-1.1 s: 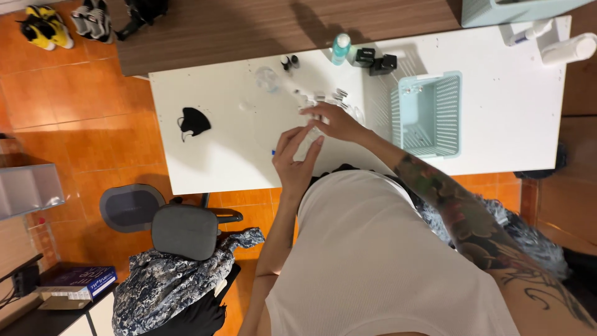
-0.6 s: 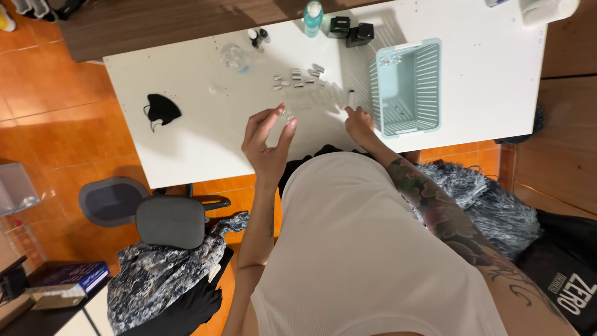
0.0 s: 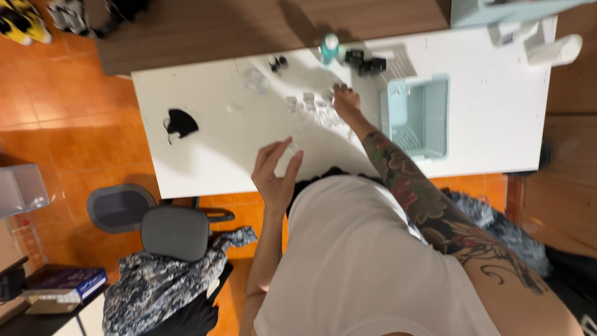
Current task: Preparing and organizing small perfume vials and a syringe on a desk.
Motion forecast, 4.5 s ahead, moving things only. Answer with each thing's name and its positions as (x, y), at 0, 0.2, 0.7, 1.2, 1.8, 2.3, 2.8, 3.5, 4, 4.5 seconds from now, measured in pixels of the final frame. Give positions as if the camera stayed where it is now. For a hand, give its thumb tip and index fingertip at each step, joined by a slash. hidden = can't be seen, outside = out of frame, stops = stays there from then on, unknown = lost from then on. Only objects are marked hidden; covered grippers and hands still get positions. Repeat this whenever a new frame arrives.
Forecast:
clear glass perfume vial: (294, 147) (290, 146) (299, 136) (338, 150) (352, 164) (353, 171) (355, 175) (365, 172) (366, 171) (376, 185)
silver spray pump cap: (330, 95) (330, 95) (344, 91) (401, 127) (366, 161) (365, 170) (372, 173) (383, 153) (380, 158) (390, 170)
left hand: (299, 151)/(288, 140) (298, 149)/(286, 136) (310, 139)/(298, 128) (346, 143)/(338, 128) (359, 152)/(353, 138) (364, 156)/(362, 141) (368, 158)/(367, 143) (370, 159)/(371, 145) (371, 160)/(372, 142) (378, 170)/(380, 153)
right hand: (337, 97)/(335, 89) (333, 101)/(334, 91) (346, 97)/(343, 88) (401, 131)/(406, 120) (369, 162)/(367, 155) (372, 171)/(360, 166) (375, 171)/(364, 165) (376, 177)/(377, 132) (382, 165)/(383, 121) (386, 168)/(372, 164)

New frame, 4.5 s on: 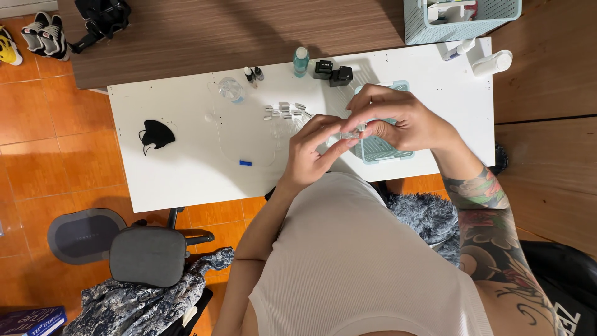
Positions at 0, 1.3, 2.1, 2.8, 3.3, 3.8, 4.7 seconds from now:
clear glass perfume vial: (347, 133) (406, 75) (389, 97) (385, 91) stops
silver spray pump cap: (360, 128) (415, 74) (389, 94) (386, 89) stops
syringe with black tip: (330, 130) (330, 130) (330, 130) (330, 130) (330, 130) (331, 125) (372, 125)
left hand: (351, 139)/(352, 121) (352, 117)/(340, 85) (297, 139)/(292, 123) (281, 151)/(277, 140) (277, 154)/(269, 151) (262, 152)/(259, 151) (300, 132)/(301, 129)
right hand: (357, 130)/(344, 126) (403, 86)/(405, 72) (383, 103)/(386, 104) (378, 104)/(382, 104) (346, 143)/(341, 136) (324, 132)/(339, 126) (367, 133)/(370, 116)

